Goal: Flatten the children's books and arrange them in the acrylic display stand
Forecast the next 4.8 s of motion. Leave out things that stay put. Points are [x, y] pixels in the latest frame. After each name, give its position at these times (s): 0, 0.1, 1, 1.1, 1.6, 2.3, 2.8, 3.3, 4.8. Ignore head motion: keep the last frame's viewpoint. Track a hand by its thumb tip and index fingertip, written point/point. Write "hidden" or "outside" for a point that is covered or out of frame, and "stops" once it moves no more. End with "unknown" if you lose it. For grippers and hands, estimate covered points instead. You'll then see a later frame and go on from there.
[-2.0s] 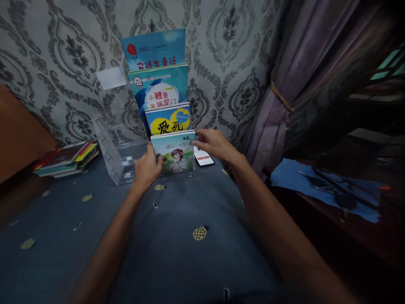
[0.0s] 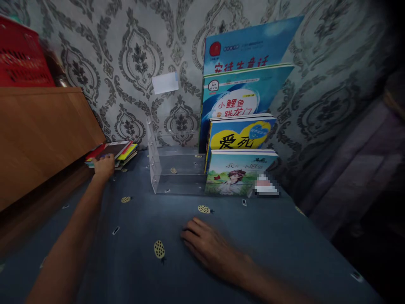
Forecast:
dark blue book with gold title and brown back: [113, 151] [112, 152] [111, 159] [111, 161] [109, 176] [118, 192] [123, 190] [129, 205] [151, 229]
left hand: [110, 162]/[112, 158] [110, 163]/[112, 159] [108, 175]/[110, 166] [109, 178]/[110, 169] [110, 194]/[110, 183] [124, 190]/[120, 189] [120, 179]/[117, 178] [120, 186]/[118, 183] [138, 201]/[135, 202]
right hand: [185, 240]/[182, 243] [185, 240]/[181, 242] [184, 240]/[179, 242] [183, 240]/[179, 241] [184, 240]/[178, 241] [184, 240]/[178, 241] [184, 240]/[179, 241] [183, 240]/[178, 240] [190, 228]/[182, 222]

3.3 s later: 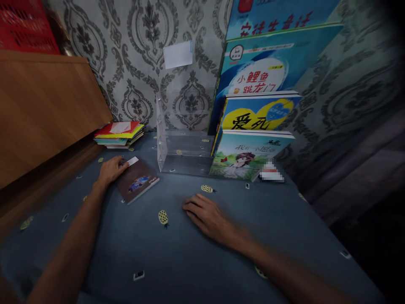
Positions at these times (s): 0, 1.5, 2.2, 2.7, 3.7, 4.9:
dark blue book with gold title and brown back: [136, 180] [156, 200] [190, 217] [232, 226] [259, 230] [255, 233]
left hand: [128, 163]/[126, 160] [145, 177]/[142, 178] [171, 189]/[172, 182] [194, 195]/[195, 189] [215, 201]/[212, 196] [213, 203]/[217, 198]
right hand: [186, 211]/[181, 212] [194, 201]/[186, 197] [254, 198]/[244, 196] [267, 196]/[254, 195] [234, 234]/[226, 209] [269, 224]/[256, 208]

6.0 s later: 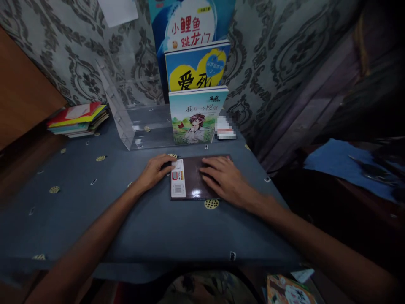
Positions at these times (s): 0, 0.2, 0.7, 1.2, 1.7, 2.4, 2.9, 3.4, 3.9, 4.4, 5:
left hand: [174, 166]/[178, 161] [172, 163]/[177, 158] [172, 164]/[176, 159] [172, 165]/[176, 160] [175, 166]/[178, 164] [214, 161]/[224, 157] [213, 163]/[233, 162] [226, 167]/[236, 166] [235, 189]/[242, 184] [225, 198]/[233, 182] [208, 195]/[227, 180]
right hand: [203, 176]/[196, 172] [184, 179]/[178, 174] [178, 173]/[179, 164] [194, 169]/[195, 161] [221, 165]/[220, 160] [240, 153]/[227, 161] [241, 153]/[226, 159] [237, 157]/[227, 162] [233, 161]/[225, 159] [231, 164]/[224, 158] [232, 161]/[221, 157]

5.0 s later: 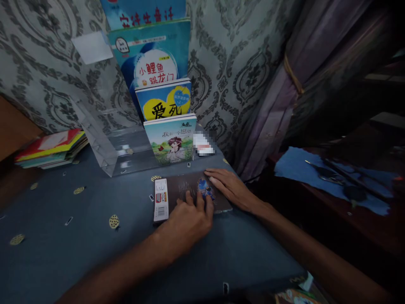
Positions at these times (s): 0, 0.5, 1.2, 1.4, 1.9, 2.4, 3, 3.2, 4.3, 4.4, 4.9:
dark blue book with gold title and brown back: [191, 195] [189, 165] [177, 196] [182, 199] [180, 199] [183, 200] [181, 200] [182, 200] [181, 200] [180, 200] [180, 197]
left hand: [194, 218]/[210, 199] [175, 167]/[177, 169] [163, 177]/[160, 163] [161, 183]/[161, 174] [157, 181]/[163, 176] [157, 181]/[163, 172] [158, 181]/[163, 173] [158, 181]/[164, 175] [186, 185]/[198, 184] [186, 187]/[199, 186] [203, 236]/[206, 208]
right hand: [211, 179]/[202, 175] [223, 154]/[206, 169] [185, 168]/[187, 173] [181, 171]/[186, 175] [191, 174]/[189, 162] [158, 196]/[156, 178] [178, 184]/[176, 171] [187, 171]/[180, 167] [191, 162]/[184, 162] stops

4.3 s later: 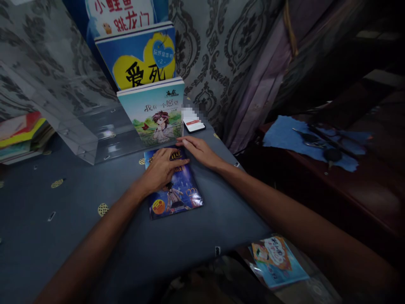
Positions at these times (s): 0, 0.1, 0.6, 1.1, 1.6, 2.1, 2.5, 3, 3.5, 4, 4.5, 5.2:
dark blue book with gold title and brown back: [172, 180] [172, 180] [171, 177] [172, 175] stops
left hand: [176, 164]/[189, 162] [176, 166]/[190, 164] [196, 211]/[199, 184] [197, 202]/[198, 180] [196, 195]/[196, 176] [195, 197]/[200, 184] [186, 200]/[201, 189] [169, 214]/[184, 201] [148, 221]/[164, 209] [147, 222]/[164, 210] [150, 220]/[164, 209] [150, 171]/[154, 161]
right hand: [180, 140]/[173, 140] [180, 140]/[172, 141] [180, 140]/[172, 142] [179, 141]/[172, 143] [179, 141]/[171, 143] [179, 144]/[170, 144] [177, 150]/[170, 148] [176, 153]/[170, 148] [173, 162]/[168, 153] [152, 206]/[141, 196] [164, 197]/[156, 183] [167, 166]/[164, 153]

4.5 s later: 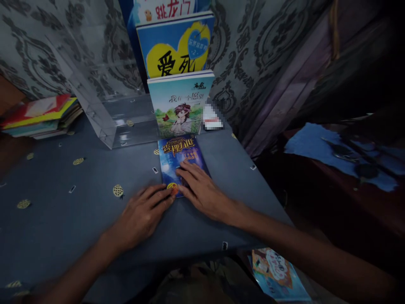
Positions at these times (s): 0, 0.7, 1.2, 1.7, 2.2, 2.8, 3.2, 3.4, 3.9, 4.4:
dark blue book with gold title and brown back: [184, 165] [184, 167] [182, 166] [183, 167] [183, 167] [184, 161] [182, 144] [180, 145] [178, 141] [174, 125]
left hand: [163, 206]/[176, 198] [165, 161]/[169, 152] [163, 154]/[159, 142] [169, 158]/[166, 150] [167, 157]/[166, 148] [165, 148]/[163, 139] [165, 152]/[165, 141] [170, 159]/[165, 145] [169, 156]/[164, 141] [167, 138]/[160, 126]
right hand: [179, 186]/[171, 173] [182, 159]/[180, 146] [183, 157]/[181, 145] [186, 154]/[188, 139] [193, 148]/[192, 143] [197, 141]/[196, 144] [205, 141]/[200, 134] [198, 150]/[200, 139] [199, 149]/[197, 132] [193, 133]/[192, 119]

